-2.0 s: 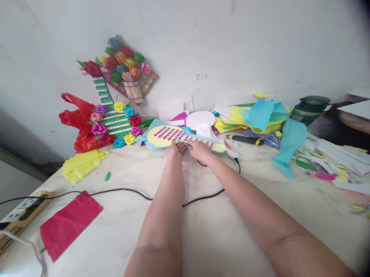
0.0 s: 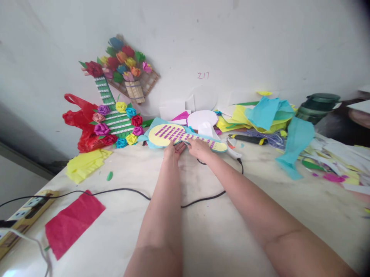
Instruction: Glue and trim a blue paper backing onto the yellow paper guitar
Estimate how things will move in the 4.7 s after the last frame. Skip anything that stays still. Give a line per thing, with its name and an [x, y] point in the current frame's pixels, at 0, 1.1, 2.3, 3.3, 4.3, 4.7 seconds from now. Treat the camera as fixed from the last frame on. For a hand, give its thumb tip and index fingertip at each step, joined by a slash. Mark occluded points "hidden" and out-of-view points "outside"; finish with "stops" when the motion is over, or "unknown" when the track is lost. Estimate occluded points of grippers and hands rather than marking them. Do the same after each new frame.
left hand: [172, 140]/[176, 139] [174, 139]/[181, 137] [175, 140]/[180, 140] [180, 145]/[181, 139] stops

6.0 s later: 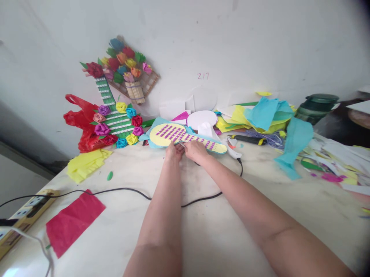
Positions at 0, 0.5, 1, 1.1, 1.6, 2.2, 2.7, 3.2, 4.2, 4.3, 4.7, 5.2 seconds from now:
yellow paper guitar with blue backing: [179, 135] [178, 136] [179, 136] [179, 136] [179, 137] [179, 137] [179, 136] [179, 137] [177, 136] [178, 136] [182, 138] [171, 145]
black-handled scissors: [189, 151] [189, 151] [190, 152] [190, 152] [189, 152] [190, 153] [190, 153] [189, 153] [204, 161] stops
left hand: [173, 141]/[177, 140] [173, 141]/[177, 139] [174, 141]/[178, 140] [174, 141]/[178, 140] [176, 140]/[179, 140] [177, 141]/[179, 140] [177, 140]/[179, 139] [177, 141]/[178, 140] [176, 141]/[178, 139] [176, 142]/[178, 140] [180, 143]/[184, 141] [171, 150]/[177, 149]
right hand: [185, 147]/[185, 148] [186, 148]/[185, 147] [188, 147]/[186, 147] [187, 147]/[186, 147] [187, 146]/[186, 148] [187, 146]/[186, 147] [187, 147]/[186, 147] [187, 147]/[184, 146] [189, 143]/[191, 136] [189, 144]/[193, 134] [191, 145]/[196, 135] [184, 150]/[186, 140]

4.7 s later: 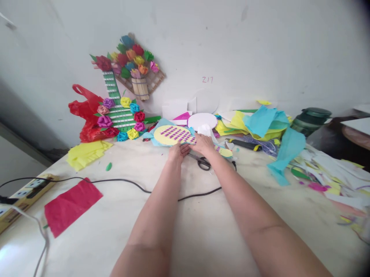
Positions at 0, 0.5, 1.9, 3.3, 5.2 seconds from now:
yellow paper guitar with blue backing: [181, 137] [170, 142] [168, 154] [162, 149] [163, 153]
white hot glue gun: [229, 156] [229, 156] [223, 147] [217, 128] [211, 139]
left hand: [179, 142]/[183, 140] [170, 148]/[175, 147] [167, 160]/[170, 157] [160, 153]/[162, 151] [208, 154]/[210, 155]
right hand: [190, 145]/[195, 136] [182, 148]/[185, 139] [217, 148]/[221, 145] [212, 138]/[215, 134] [202, 144]/[202, 144]

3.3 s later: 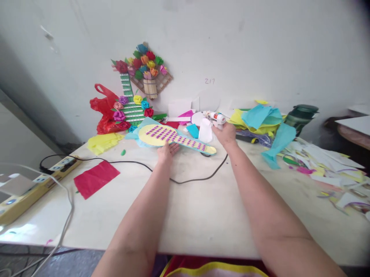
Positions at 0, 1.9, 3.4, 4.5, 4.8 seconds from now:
white hot glue gun: [216, 119] [211, 128] [189, 136] [192, 140] [192, 140]
left hand: [168, 141]/[169, 141] [208, 137]/[210, 138] [167, 140]/[171, 139] stops
right hand: [212, 127]/[215, 125] [204, 132]/[204, 133] [184, 143]/[186, 143] [188, 146]/[191, 148] [188, 148]/[190, 148]

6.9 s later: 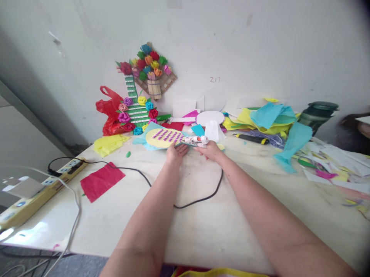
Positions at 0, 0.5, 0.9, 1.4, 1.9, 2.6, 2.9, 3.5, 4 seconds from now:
yellow paper guitar with blue backing: [172, 138] [173, 138] [173, 138] [173, 135] [173, 133] [172, 130] [170, 132] [170, 135] [170, 135]
white hot glue gun: [199, 141] [199, 141] [198, 141] [199, 140] [198, 139] [197, 133] [195, 132] [200, 134] [200, 136]
right hand: [195, 149]/[197, 148] [196, 149]/[198, 148] [196, 149]/[198, 149] [196, 149]/[198, 149] [195, 147]/[197, 147] [194, 143]/[197, 145] [193, 140]/[197, 142] [195, 143]/[198, 145] [198, 145]/[200, 146]

